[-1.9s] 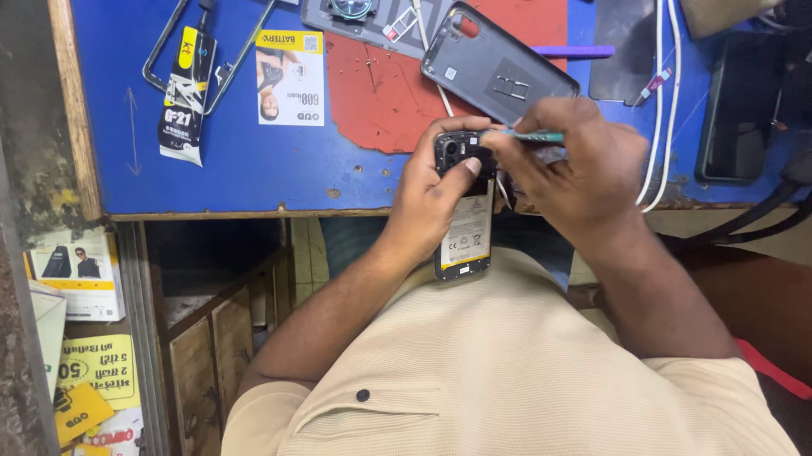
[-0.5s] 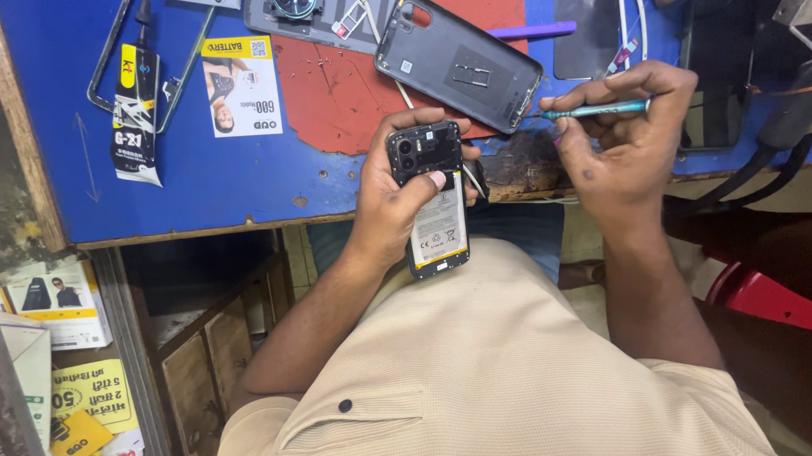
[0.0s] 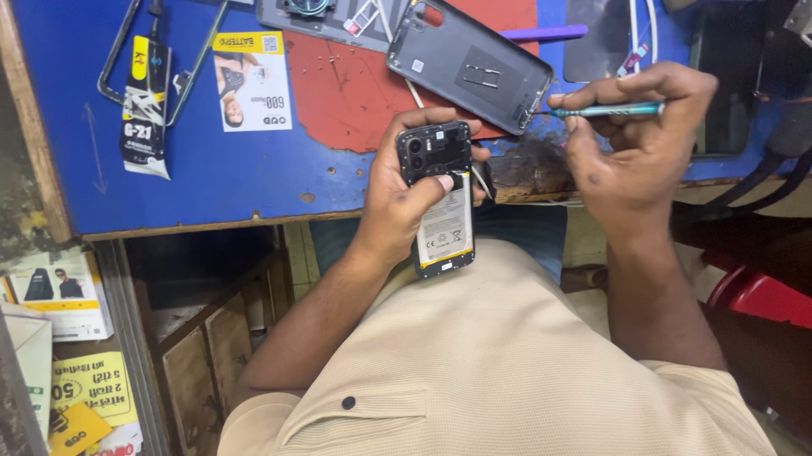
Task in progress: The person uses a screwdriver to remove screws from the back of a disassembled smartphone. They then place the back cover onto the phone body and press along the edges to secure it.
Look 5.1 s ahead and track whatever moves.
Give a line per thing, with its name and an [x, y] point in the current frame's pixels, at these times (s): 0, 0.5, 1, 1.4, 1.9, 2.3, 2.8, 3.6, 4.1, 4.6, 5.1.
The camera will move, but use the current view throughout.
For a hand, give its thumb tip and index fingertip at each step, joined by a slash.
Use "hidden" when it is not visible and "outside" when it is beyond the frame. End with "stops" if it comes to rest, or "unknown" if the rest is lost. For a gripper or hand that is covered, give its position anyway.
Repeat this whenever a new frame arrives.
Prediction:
teal precision screwdriver: [601, 110] [528, 136] [522, 135] [522, 138] [478, 158] [493, 151] [489, 155] [487, 152] [599, 111] [589, 117] [520, 162]
left hand: [446, 179]/[449, 114] [442, 190]/[453, 120] [444, 191]/[454, 121] [444, 190]/[454, 121] [445, 198]/[447, 113] [445, 193]/[445, 116] [446, 193]/[442, 120] [441, 193]/[443, 119] [440, 189]/[445, 116] [440, 189]/[445, 116] [430, 195]/[440, 113]
right hand: [577, 115]/[633, 92] [509, 147]/[569, 102] [503, 143]/[555, 106] [498, 147]/[554, 108] [476, 164]/[502, 151] [465, 157]/[502, 135] [462, 157]/[501, 133] [466, 163]/[497, 129] [579, 118]/[627, 92] [567, 124]/[618, 92] [497, 166]/[550, 145]

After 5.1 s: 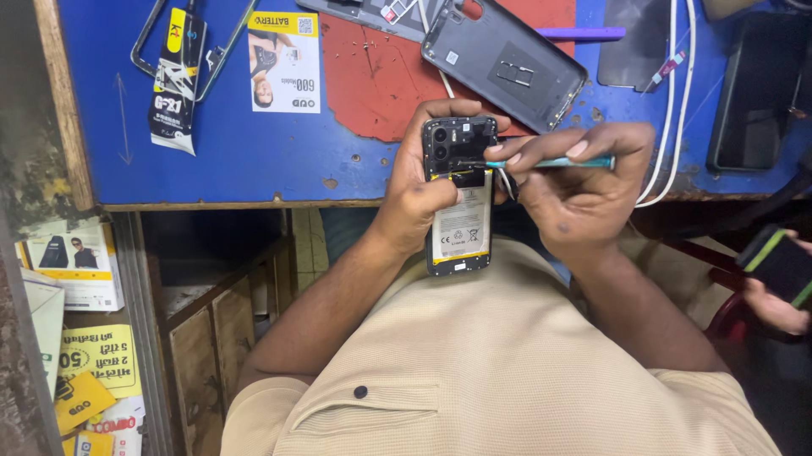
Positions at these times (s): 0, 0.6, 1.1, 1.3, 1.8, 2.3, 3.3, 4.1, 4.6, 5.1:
teal precision screwdriver: [548, 162] [533, 171] [528, 184] [530, 183] [570, 163] [525, 180] [484, 178] [506, 191] [576, 156] [651, 118]
left hand: [453, 190]/[469, 108] [446, 194]/[471, 107] [445, 194]/[474, 109] [452, 181]/[475, 110] [449, 166]/[475, 106] [446, 148]/[474, 108] [439, 134]/[473, 109] [435, 130]/[471, 110] [435, 131]/[471, 111] [417, 128]/[462, 109]
right hand: [523, 165]/[582, 146] [513, 173]/[561, 160] [506, 186]/[544, 174] [506, 184]/[549, 168] [547, 165]/[609, 148] [502, 183]/[540, 170] [484, 194]/[523, 187] [461, 183]/[498, 166] [472, 184]/[488, 165] [608, 116]/[654, 92]

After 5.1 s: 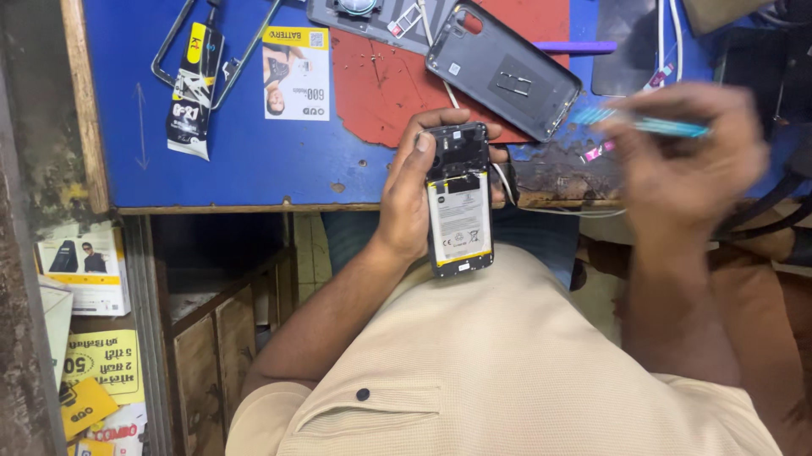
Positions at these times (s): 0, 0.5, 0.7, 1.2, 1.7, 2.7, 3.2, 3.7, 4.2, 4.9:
black smartphone body: [458, 200] [412, 198] [407, 202] [383, 202] [394, 189] [425, 170] [425, 199] [482, 190] [447, 260] [482, 226]
teal precision screwdriver: [641, 123] [620, 92] [613, 81] [598, 59] [604, 69] [619, 94] stops
dark grey phone back cover: [504, 70] [504, 70] [504, 70] [504, 70] [528, 55] [412, 177] [410, 201] [475, 190] [447, 261] [482, 227]
SIM card tray: [514, 84] [514, 84] [501, 80] hidden hidden [594, 75] stops
left hand: [420, 135]/[463, 118] [342, 151]/[388, 108] [336, 156]/[384, 112] [321, 162]/[353, 116] [300, 149]/[354, 93] [414, 153]/[389, 85] [364, 148]/[391, 94] [420, 175]/[421, 155] [425, 282]/[450, 249] [459, 248]/[469, 216]
right hand: [600, 121]/[643, 99] [548, 101]/[562, 87] [507, 98]/[523, 76] [601, 71]/[617, 59] [540, 86]/[559, 48] [434, 236]/[416, 176] [467, 219]/[453, 195] [515, 207]/[529, 167] [481, 272]/[474, 254] [509, 209]/[503, 198]

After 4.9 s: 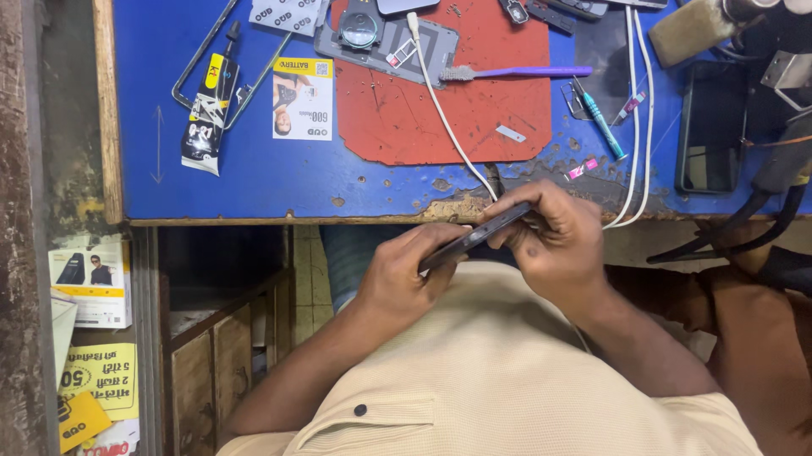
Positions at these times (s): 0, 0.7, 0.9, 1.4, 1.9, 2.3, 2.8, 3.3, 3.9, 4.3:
black smartphone body: [476, 237] [344, 191] [349, 195] [340, 201] [345, 195] [352, 203] [371, 209] [372, 212] [377, 207] [380, 203]
teal precision screwdriver: [599, 119] [599, 119] [599, 119] [599, 119] [620, 85] [637, 57] [608, 77] stops
dark grey phone back cover: [476, 233] [347, 179] [352, 183] [342, 191] [346, 185] [351, 197] [369, 207] [371, 208] [376, 200] [380, 194]
SIM card tray: [576, 104] [576, 104] [576, 104] [576, 104] [564, 98] [532, 139] [470, 215] hidden hidden hidden
left hand: [455, 258]/[464, 227] [407, 218]/[397, 182] [412, 229]/[399, 193] [412, 232]/[398, 201] [410, 220]/[392, 186] [410, 233]/[396, 199] [426, 238]/[413, 206] [429, 239]/[417, 207] [435, 234]/[425, 205] [428, 230]/[415, 201]
right hand: [501, 221]/[495, 211] [511, 143]/[521, 136] [510, 147]/[523, 135] [624, 115]/[621, 110] [569, 110]/[580, 102] [567, 104]/[578, 93] [473, 220]/[493, 208] [470, 224]/[489, 216] [461, 223]/[474, 216] [443, 246]/[460, 224]

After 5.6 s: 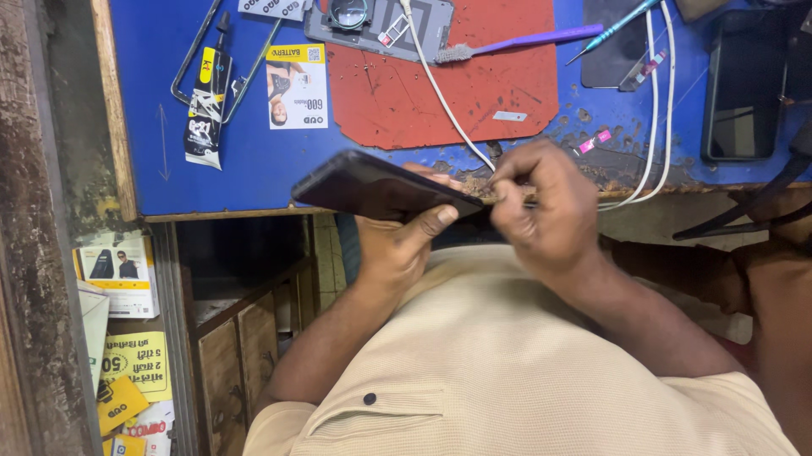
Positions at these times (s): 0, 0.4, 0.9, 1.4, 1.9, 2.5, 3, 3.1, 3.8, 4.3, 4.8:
black smartphone body: [391, 193] [380, 167] [377, 198] [372, 254] [370, 251] [369, 241] [371, 240] [371, 238] [372, 224] [498, 200] [483, 208]
dark grey phone back cover: [396, 177] [388, 183] [377, 190] [369, 245] [367, 243] [366, 235] [368, 234] [368, 232] [369, 219] [501, 192] [484, 201]
SIM card tray: [492, 199] [498, 168] [491, 210] [468, 232] [464, 231] [458, 242] [460, 239] [460, 237] hidden hidden hidden
left hand: [453, 212]/[433, 182] [441, 203]/[422, 167] [442, 236]/[422, 196] [398, 250]/[412, 253] [413, 255]/[413, 248] [433, 256]/[421, 229] [436, 253]/[427, 228] [436, 249]/[425, 224] [436, 238]/[430, 214] [479, 251]/[489, 212] [426, 212]/[416, 191]
right hand: [496, 179]/[507, 175] [510, 162]/[513, 154] [522, 204]/[537, 191] [469, 255]/[478, 236] [464, 253]/[473, 238] [478, 240]/[506, 238] [479, 235]/[493, 238] [476, 234]/[491, 240] [458, 232]/[460, 219] [526, 219]/[534, 163] [537, 222]/[549, 195]

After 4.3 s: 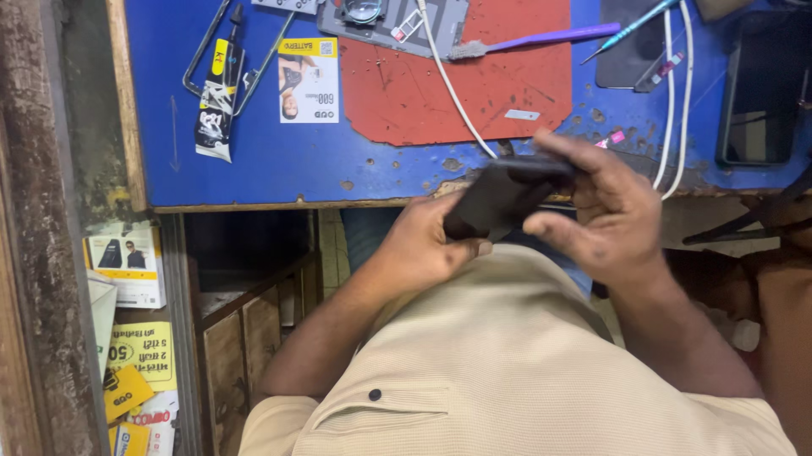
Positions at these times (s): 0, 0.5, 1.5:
black smartphone body: [505, 198] [490, 205] [515, 236]
dark grey phone back cover: [507, 190] [490, 198] hidden
left hand: [485, 249]/[496, 210] [433, 209]/[423, 188] [494, 225]/[486, 203]
right hand: [533, 217]/[542, 160] [544, 220]/[557, 193] [507, 269]/[529, 201]

